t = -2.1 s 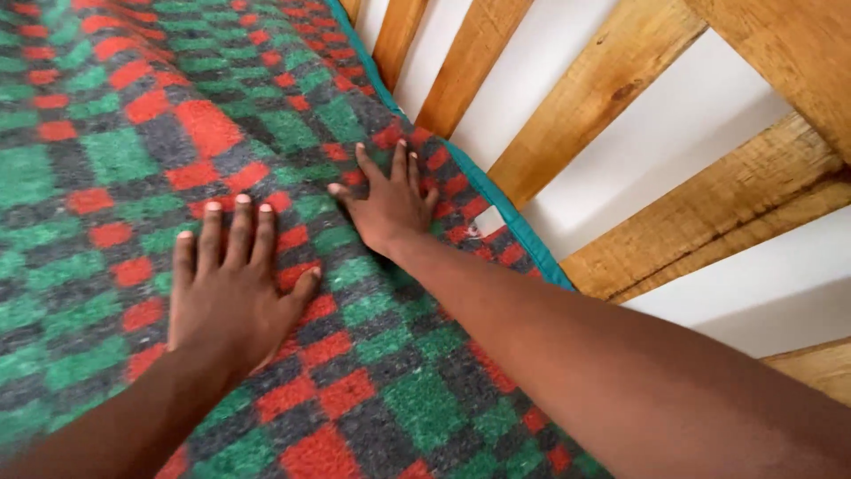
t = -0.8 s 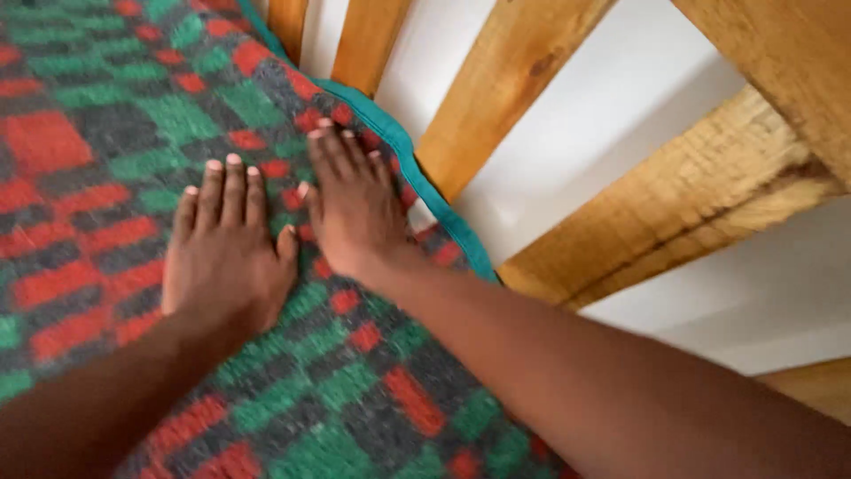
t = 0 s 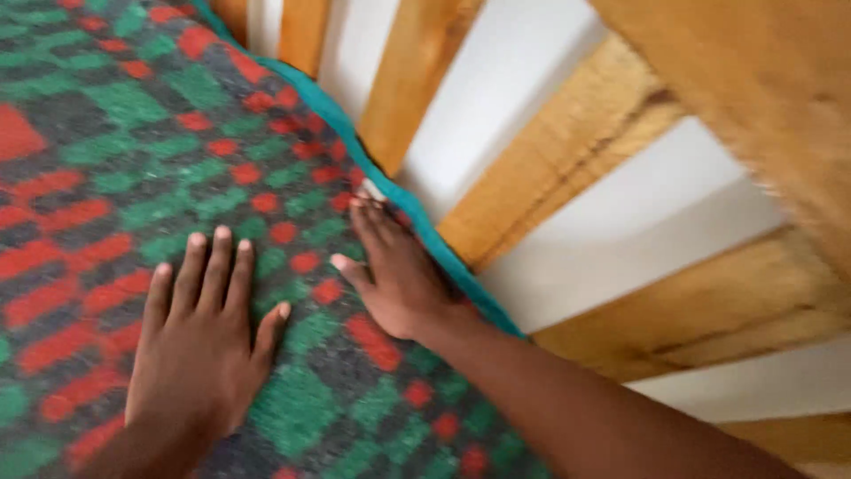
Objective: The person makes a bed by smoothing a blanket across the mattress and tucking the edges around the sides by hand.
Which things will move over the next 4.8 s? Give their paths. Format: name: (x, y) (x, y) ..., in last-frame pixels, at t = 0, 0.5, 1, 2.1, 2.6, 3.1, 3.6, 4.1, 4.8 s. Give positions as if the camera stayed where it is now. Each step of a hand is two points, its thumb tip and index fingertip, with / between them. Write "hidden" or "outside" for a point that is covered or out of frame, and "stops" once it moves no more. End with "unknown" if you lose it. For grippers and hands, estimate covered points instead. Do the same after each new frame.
red and green checkered blanket: (199, 213) (211, 243) (93, 329) outside hidden hidden hidden hidden hidden
left hand: (280, 308)/(240, 241) (273, 312)/(245, 256) (53, 435)/outside unknown
right hand: (333, 256)/(355, 197) (316, 287)/(345, 222) (159, 397)/(165, 325) outside unknown

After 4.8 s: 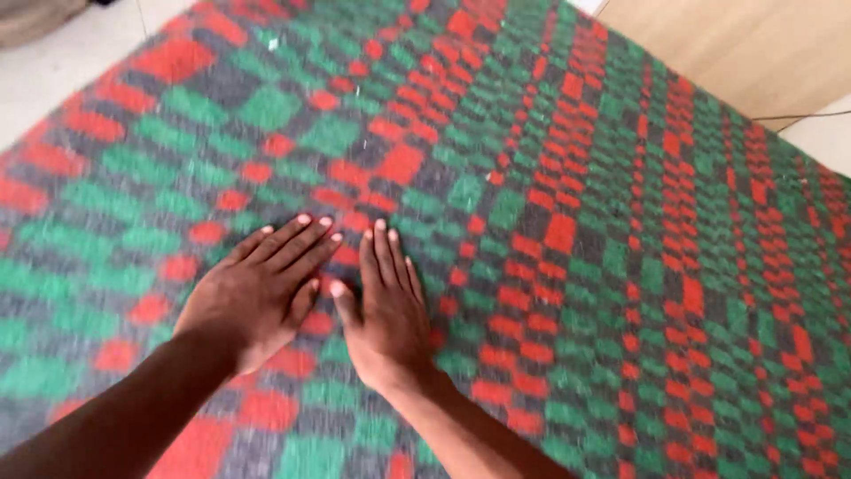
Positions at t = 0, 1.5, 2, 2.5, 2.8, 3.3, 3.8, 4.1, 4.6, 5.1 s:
red and green checkered blanket: (492, 233) (435, 178) (386, 160) (383, 126) (431, 105) (425, 118) (410, 96) (423, 51) (438, 60) (454, 39)
left hand: (320, 282)/(333, 228) (142, 125)/(161, 69) (162, 134)/(201, 98) (156, 138)/(184, 84) (277, 142)/(320, 127) (300, 100)/(350, 97) (325, 49)/(372, 54) (334, 32)/(376, 39) (371, 14)/(415, 15) outside
right hand: (345, 275)/(384, 230) (150, 142)/(205, 107) (177, 133)/(242, 121) (152, 124)/(225, 117) (264, 173)/(326, 178) (268, 101)/(326, 114) (323, 61)/(367, 84) (334, 33)/(376, 63) (359, 27)/(390, 65) outside/(433, 25)

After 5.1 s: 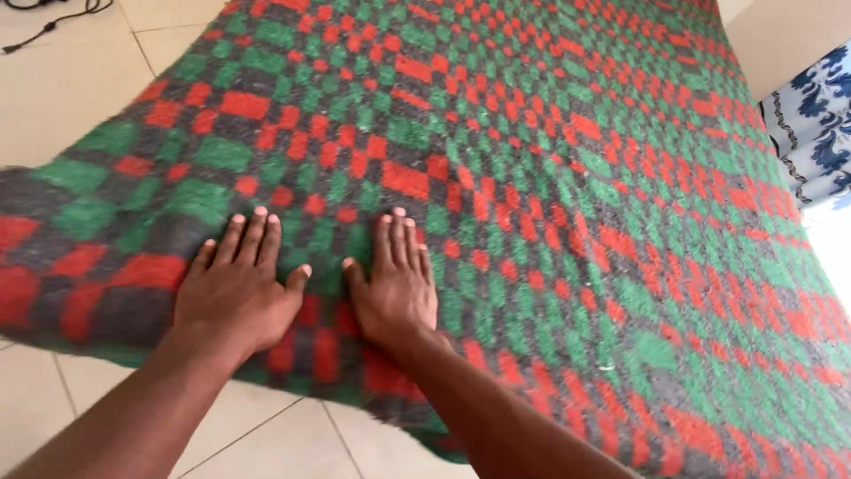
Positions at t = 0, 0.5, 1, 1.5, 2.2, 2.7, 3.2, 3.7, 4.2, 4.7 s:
red and green checkered blanket: (479, 186) (429, 175) (391, 163) (414, 138) (354, 87) outside (164, 56) (202, 141) (191, 154) (290, 154)
left hand: (303, 269)/(272, 216) (138, 235)/(109, 185) (59, 201)/(66, 199) (92, 227)/(109, 202) (160, 187)/(162, 203) (84, 134)/(115, 145) outside/(31, 175) (48, 280)/(91, 294) (104, 254)/(147, 212) (184, 273)/(236, 253)
right hand: (343, 262)/(389, 216) (158, 258)/(161, 206) outside/(96, 196) (41, 225)/(167, 172) (102, 231)/(162, 207) (17, 205)/(53, 194) outside (23, 294)/(133, 375) (103, 262)/(175, 248) (167, 262)/(223, 234)

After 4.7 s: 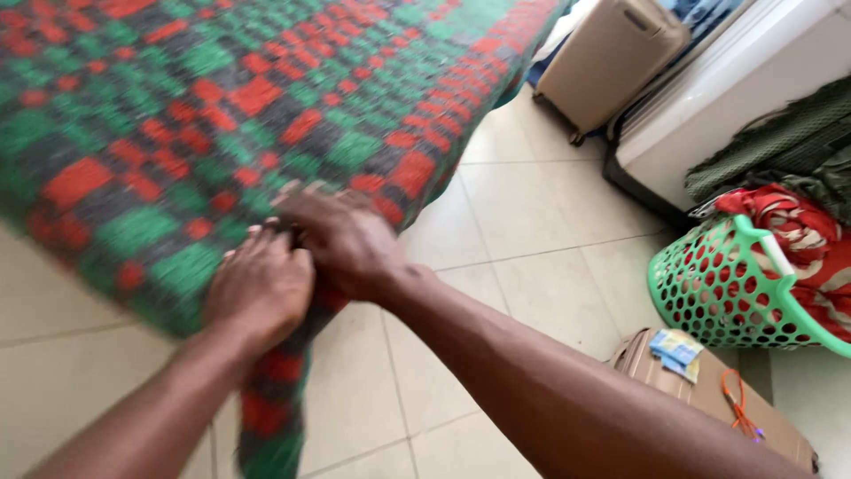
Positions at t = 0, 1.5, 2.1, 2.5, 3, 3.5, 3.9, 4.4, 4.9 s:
red and green checkered blanket: (253, 106) outside outside outside outside outside outside outside outside
left hand: (303, 250)/(289, 226) (494, 37)/(481, 19) outside outside outside outside (529, 10)/(521, 15) outside outside
right hand: (301, 240)/(287, 204) (504, 14)/outside outside outside outside outside/(516, 11) (520, 24)/(520, 31) outside/(536, 0) (536, 7)/(527, 15)

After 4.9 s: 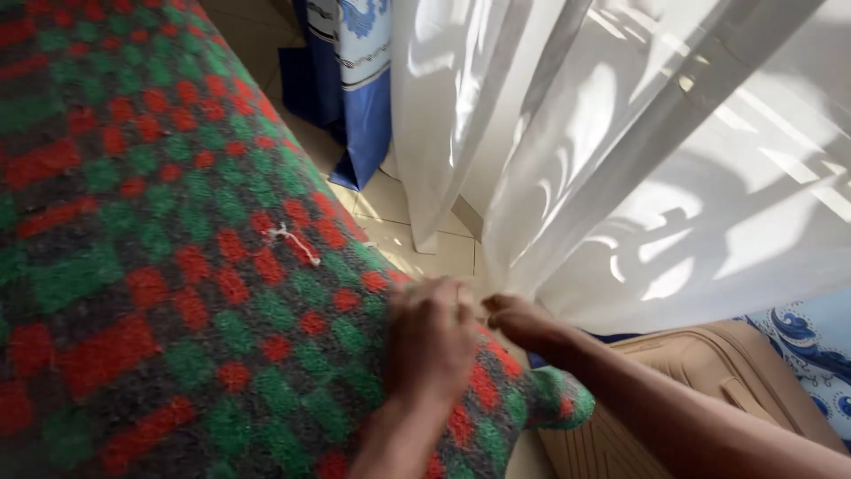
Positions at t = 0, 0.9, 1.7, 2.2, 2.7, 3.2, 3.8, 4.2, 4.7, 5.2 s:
red and green checkered blanket: (186, 273) outside outside outside outside outside outside outside hidden hidden
left hand: (463, 291)/(462, 292) outside outside unknown
right hand: (476, 320)/(469, 312) outside unknown

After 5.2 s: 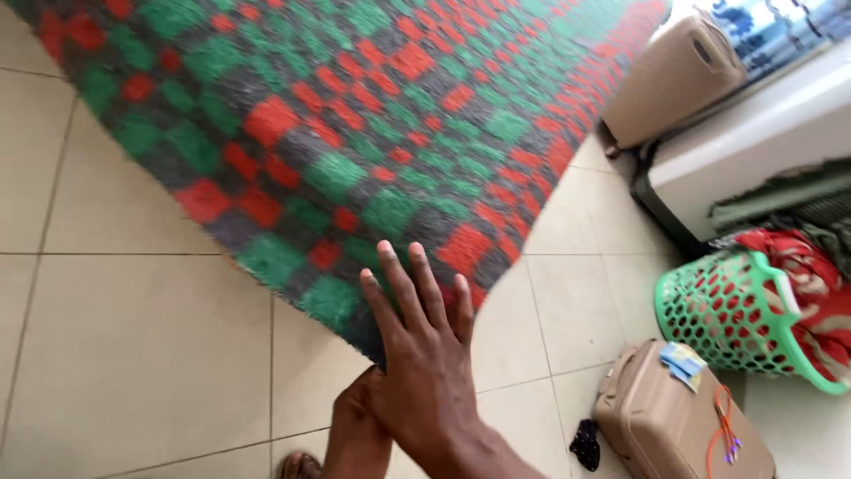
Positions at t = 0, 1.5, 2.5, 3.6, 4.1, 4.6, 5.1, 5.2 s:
red and green checkered blanket: (346, 120) outside outside outside outside outside outside outside
left hand: (398, 395)/(409, 376) (223, 131)/(164, 91) (41, 13)/(50, 27) outside outside outside (334, 3)/outside (325, 11)/outside
right hand: (388, 374)/(374, 279) (234, 179)/(210, 110) outside outside outside outside (363, 15)/(404, 2) (335, 3)/outside

